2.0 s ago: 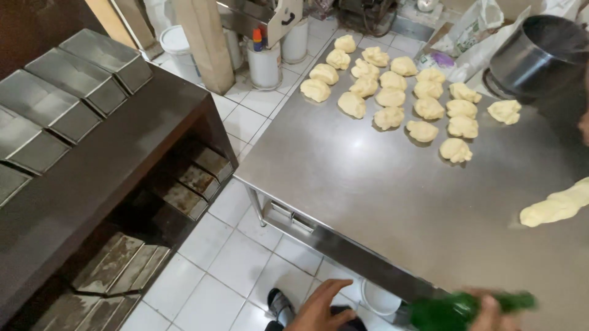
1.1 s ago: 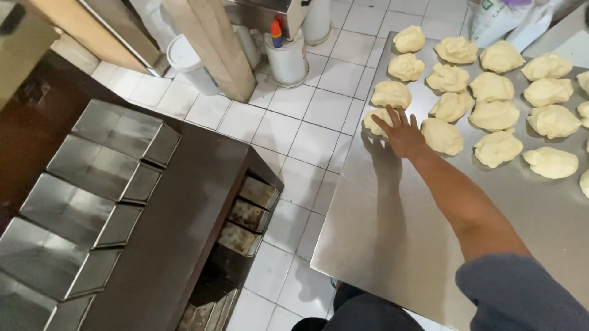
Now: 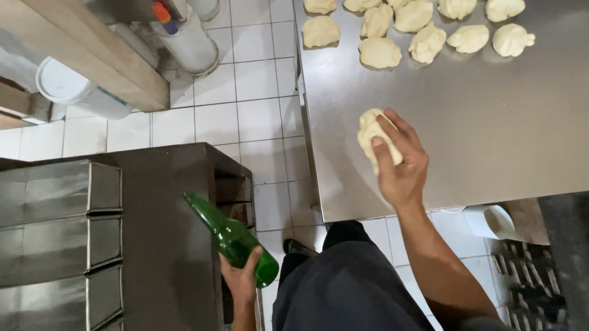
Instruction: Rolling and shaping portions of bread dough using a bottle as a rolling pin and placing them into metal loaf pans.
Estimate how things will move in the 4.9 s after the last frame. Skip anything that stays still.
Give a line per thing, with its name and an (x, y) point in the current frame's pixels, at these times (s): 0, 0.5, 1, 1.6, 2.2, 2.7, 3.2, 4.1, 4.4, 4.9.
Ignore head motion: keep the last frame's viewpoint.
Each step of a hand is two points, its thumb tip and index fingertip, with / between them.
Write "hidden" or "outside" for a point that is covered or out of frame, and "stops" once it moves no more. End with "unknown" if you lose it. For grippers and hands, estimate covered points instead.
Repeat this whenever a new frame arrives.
green glass bottle: (234, 242) (380, 160) (365, 127) (349, 93) (365, 212) (350, 106) (303, 136) (370, 157) (414, 150) (407, 111)
dough portion: (377, 138) (350, 167) (347, 161) (342, 147) (342, 163) (349, 153) stops
dough portion: (379, 52) (379, 52) (379, 52) (379, 52) (379, 52) (379, 52) (372, 50) (385, 160) (398, 158) (393, 155)
left hand: (260, 247)/(235, 235) (352, 188)/(352, 153) (347, 117)/(339, 114) (334, 83)/(322, 92) (355, 226)/(344, 201) (344, 133)/(328, 99) (320, 154)/(307, 149) (381, 190)/(351, 168) (410, 175)/(409, 142) (397, 112)/(386, 105)
right hand: (374, 141)/(374, 124) (380, 170)/(390, 153) (351, 114)/(354, 118) (343, 77)/(346, 86) (368, 236)/(361, 204) (344, 92)/(342, 81) (381, 59)/(371, 44) (389, 175)/(393, 153) (425, 158)/(426, 146) (407, 101)/(405, 101)

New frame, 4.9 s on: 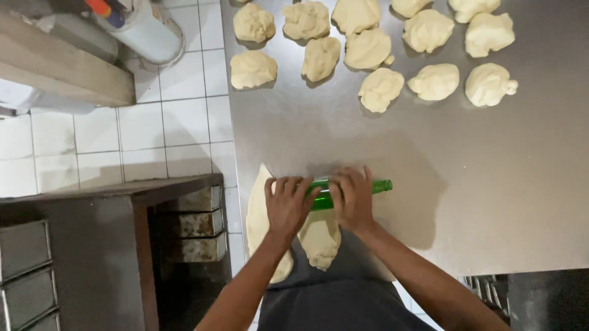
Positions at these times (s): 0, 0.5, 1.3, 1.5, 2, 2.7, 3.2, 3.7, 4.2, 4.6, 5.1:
green glass bottle: (331, 193) (332, 180) (335, 211) (341, 164) (295, 205) (313, 290) (396, 239) (397, 197) (397, 189) (401, 279) (384, 166)
dough portion: (381, 89) (381, 89) (381, 89) (381, 89) (375, 90) (388, 260) (381, 231) (390, 230) (380, 206) (376, 213) (379, 224)
left hand: (320, 194)/(310, 182) (315, 161)/(302, 160) (335, 232)/(315, 203) (330, 188)/(317, 153) (308, 231)/(295, 214) (323, 319)/(305, 292) (388, 243)/(390, 219) (391, 200)/(380, 186) (384, 176)/(361, 164) (391, 298)/(381, 274) (385, 195)/(370, 154)
right hand: (331, 182)/(332, 179) (327, 160)/(331, 161) (332, 215)/(334, 193) (342, 128)/(345, 118) (372, 105)/(377, 80) (391, 272)/(398, 256) (399, 232)/(396, 219) (407, 191)/(403, 185) (393, 188)/(394, 181) (399, 302)/(396, 264) (386, 157)/(382, 152)

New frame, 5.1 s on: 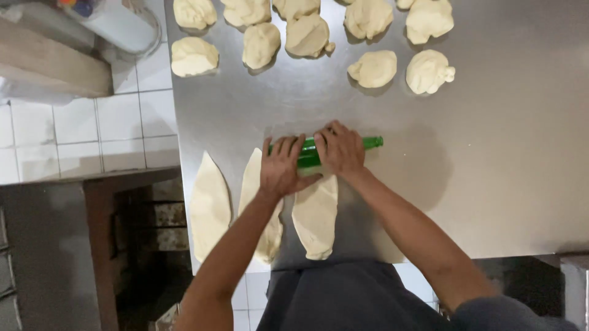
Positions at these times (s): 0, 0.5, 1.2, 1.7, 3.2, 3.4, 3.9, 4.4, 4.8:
green glass bottle: (318, 152) (303, 121) (258, 286) (399, 235) (400, 249) (403, 263) (396, 150) (359, 123) (329, 258)
dough portion: (373, 69) (374, 70) (428, 212) (385, 239) (377, 195) (377, 204) (380, 209) (376, 199) (376, 199)
dough portion: (429, 72) (429, 72) (429, 72) (429, 72) (429, 72) (429, 72) (429, 72) (433, 67) (468, 137)
left hand: (319, 180)/(303, 139) (312, 160)/(285, 137) (279, 313)/(268, 293) (386, 267)/(365, 227) (387, 254)/(377, 231) (387, 275)/(378, 251) (384, 169)/(377, 133) (375, 154)/(358, 139) (347, 283)/(334, 261)
right hand: (319, 142)/(318, 138) (352, 85)/(382, 53) (457, 218)/(437, 194) (411, 243)/(418, 227) (396, 257)/(397, 228) (398, 278)/(396, 241) (392, 129)/(394, 129) (413, 86)/(444, 57) (506, 136)/(475, 120)

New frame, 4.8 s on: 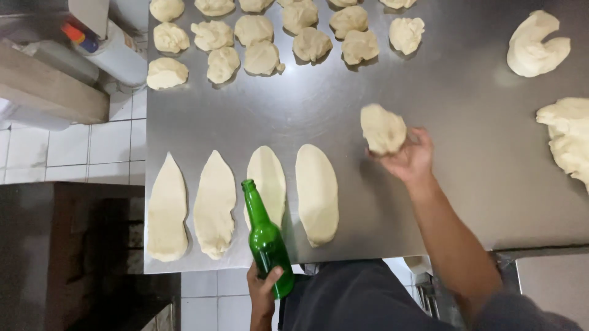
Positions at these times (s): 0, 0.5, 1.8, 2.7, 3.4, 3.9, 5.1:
green glass bottle: (266, 242) (312, 233) (380, 113) (337, 186) (346, 126) (382, 138) (336, 241)
dough portion: (383, 130) (367, 205) (373, 167) (367, 188) (367, 188) (374, 182) (366, 181)
left hand: (280, 264)/(273, 247) (324, 271)/(302, 246) (373, 98)/(359, 98) (325, 201)/(322, 178) (330, 100)/(324, 108) (383, 158)/(371, 123) (358, 256)/(334, 243)
right hand: (406, 124)/(385, 114) (366, 220)/(372, 198) (379, 97)/(375, 102) (340, 206)/(342, 175) (339, 115)/(344, 116) (382, 121)/(387, 123) (320, 86)/(314, 58)

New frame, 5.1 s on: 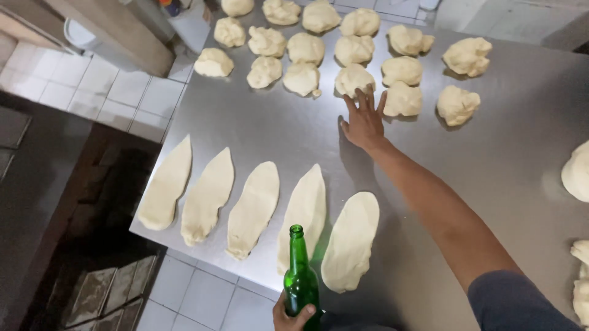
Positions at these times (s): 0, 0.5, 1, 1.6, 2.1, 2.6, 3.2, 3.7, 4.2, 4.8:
green glass bottle: (300, 280) hidden hidden (201, 229) (370, 275) (439, 276) (441, 215) (438, 295) (426, 295) (413, 210)
dough portion: (214, 63) (214, 63) (210, 57) (347, 209) (404, 279) (407, 267) (412, 259) (410, 249) (409, 254) (406, 268)
right hand: (344, 126)/(347, 97) (245, 130)/(234, 106) (216, 69)/(204, 52) (359, 204)/(352, 190) (391, 291)/(400, 270) (434, 271)/(435, 260) (443, 218)/(441, 207) (429, 298)/(438, 280) (419, 312)/(431, 279) (412, 196)/(415, 199)

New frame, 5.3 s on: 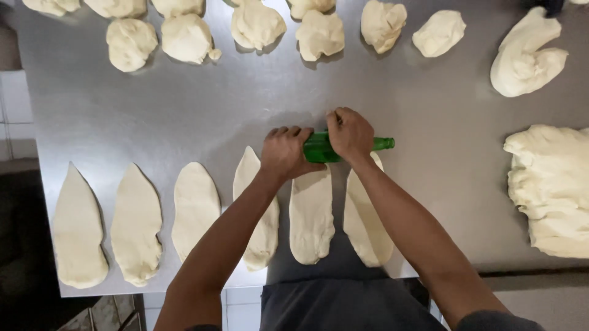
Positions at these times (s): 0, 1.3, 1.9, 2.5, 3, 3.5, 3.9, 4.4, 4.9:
green glass bottle: (335, 146) (524, 269) stops
dough portion: (311, 211) (306, 197) (306, 197) (306, 197) (306, 197) (306, 197) (306, 197) (310, 191) (312, 181)
dough portion: (367, 211) (369, 203) (369, 191) (368, 175) (372, 162) (371, 150) (382, 177) stops
left hand: (322, 166)/(310, 128) (371, 262)/(380, 248) (386, 239)/(374, 212) (380, 194)/(372, 176) (379, 158)/(376, 147) (383, 145)/(379, 140) (380, 205)/(369, 175) (310, 249)/(306, 232) (314, 195)/(311, 175)
right hand: (329, 115)/(334, 124) (411, 282)/(439, 268) (383, 229)/(384, 209) (389, 187)/(387, 170) (390, 156)/(385, 141) (391, 137)/(378, 142) (387, 194)/(391, 176) (329, 247)/(319, 235) (330, 196)/(331, 180)

